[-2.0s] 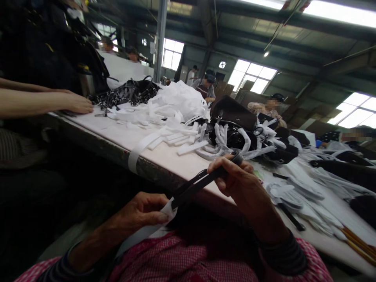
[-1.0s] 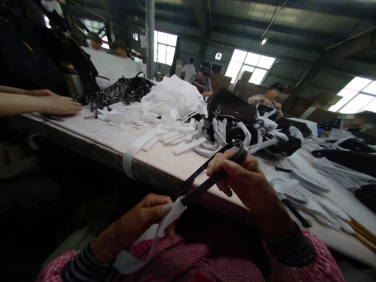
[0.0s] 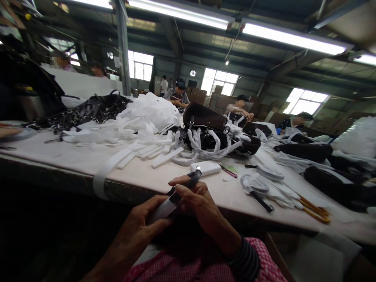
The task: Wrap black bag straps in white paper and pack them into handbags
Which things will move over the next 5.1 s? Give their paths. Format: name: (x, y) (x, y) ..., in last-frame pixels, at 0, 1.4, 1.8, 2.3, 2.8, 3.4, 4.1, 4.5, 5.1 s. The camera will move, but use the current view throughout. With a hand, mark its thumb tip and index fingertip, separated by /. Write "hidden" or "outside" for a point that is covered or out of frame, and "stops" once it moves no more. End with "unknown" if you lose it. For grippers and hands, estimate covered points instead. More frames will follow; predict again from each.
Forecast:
black bag strap: (185, 188) (174, 193) (167, 198) (178, 183) (195, 172) (202, 167) (190, 136) (185, 141) (182, 149)
white paper sleeve: (163, 210) (154, 210) (144, 221) (148, 218) (174, 196) (185, 192) (169, 175) (167, 173) (168, 183)
left hand: (173, 219)/(175, 202) (169, 213)/(167, 217) (159, 227)/(158, 224) (177, 222)/(175, 210) (191, 208)/(192, 178) (204, 206)/(201, 164) (187, 184)/(177, 188) (184, 182)/(170, 187) (181, 197)/(168, 200)
right hand: (177, 185)/(171, 184) (173, 194)/(165, 187) (176, 177)/(172, 176) (177, 176)/(175, 175) (195, 175)/(191, 178) (199, 173)/(194, 167) (196, 138)/(193, 135) (192, 144)/(188, 141) (185, 156)/(181, 150)

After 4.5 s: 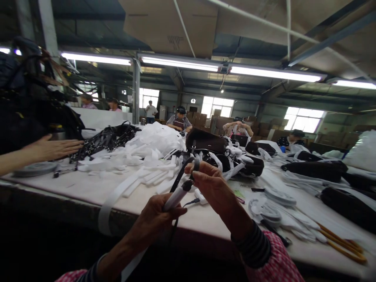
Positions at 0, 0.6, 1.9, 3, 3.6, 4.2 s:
black bag strap: (188, 169) (186, 177) (143, 177) (141, 142) (141, 155) (138, 159)
white paper sleeve: (172, 201) (173, 212) (97, 254) (97, 220) (88, 228) (67, 239)
left hand: (188, 210)/(174, 217) (186, 227)/(173, 231) (100, 223)/(126, 244) (116, 169)/(132, 188) (123, 160)/(125, 180) (111, 163)/(114, 185)
right hand: (193, 173)/(190, 169) (188, 184)/(185, 179) (150, 166)/(150, 167) (123, 147)/(119, 150) (145, 131)/(125, 132) (154, 132)/(138, 137)

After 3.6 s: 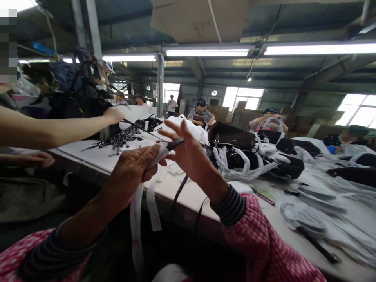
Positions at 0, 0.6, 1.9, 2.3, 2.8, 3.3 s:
black bag strap: (175, 144) (171, 147) (186, 113) (210, 86) (183, 123) (196, 123)
white paper sleeve: (137, 200) (123, 205) (122, 180) (166, 156) (176, 152) (189, 146)
left hand: (161, 147)/(161, 165) (150, 150)/(152, 168) (156, 116)/(157, 134) (196, 100)/(191, 115) (229, 47)/(220, 66) (241, 28)/(236, 53)
right hand: (181, 121)/(161, 123) (186, 123)/(170, 127) (212, 93)/(217, 105) (253, 26)/(251, 45) (234, 26)/(236, 42) (235, 16)/(232, 37)

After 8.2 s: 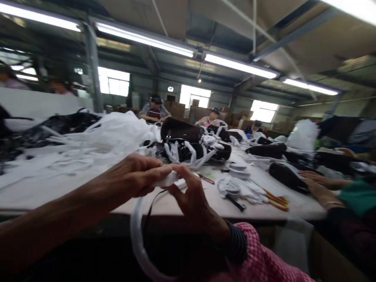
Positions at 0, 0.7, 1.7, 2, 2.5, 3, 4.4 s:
black bag strap: (139, 219) (144, 170) (131, 205) (129, 206) (127, 185) (133, 180) (155, 88)
white paper sleeve: (137, 227) (133, 207) (126, 215) (123, 220) (127, 199) (169, 184) (159, 101)
left hand: (176, 172)/(161, 185) (135, 173)/(136, 190) (150, 154)/(147, 161) (141, 164)/(144, 165) (114, 177)/(114, 189) (117, 184)/(105, 188) (127, 47)/(143, 54)
right hand: (165, 183)/(165, 170) (172, 156)/(167, 155) (123, 175)/(136, 173) (115, 173)/(118, 192) (134, 201)/(141, 201) (139, 175)/(142, 192) (159, 117)/(155, 132)

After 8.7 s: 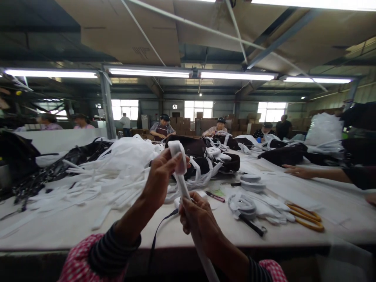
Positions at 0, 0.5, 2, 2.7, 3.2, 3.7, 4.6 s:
black bag strap: (178, 161) (201, 210) (203, 223) (203, 222) (203, 217) (202, 216) (172, 209)
white paper sleeve: (179, 167) (202, 213) (202, 226) (203, 224) (203, 217) (202, 215) (170, 212)
left hand: (181, 154)/(184, 155) (208, 227)/(202, 221) (188, 217)/(200, 224) (200, 229)/(198, 235) (206, 230)/(203, 235) (203, 231)/(202, 236) (173, 209)/(172, 205)
right hand: (183, 197)/(184, 202) (217, 237)/(209, 222) (210, 233)/(208, 221) (211, 230)/(207, 224) (211, 232)/(207, 224) (223, 188)/(222, 190) (218, 209)/(220, 208)

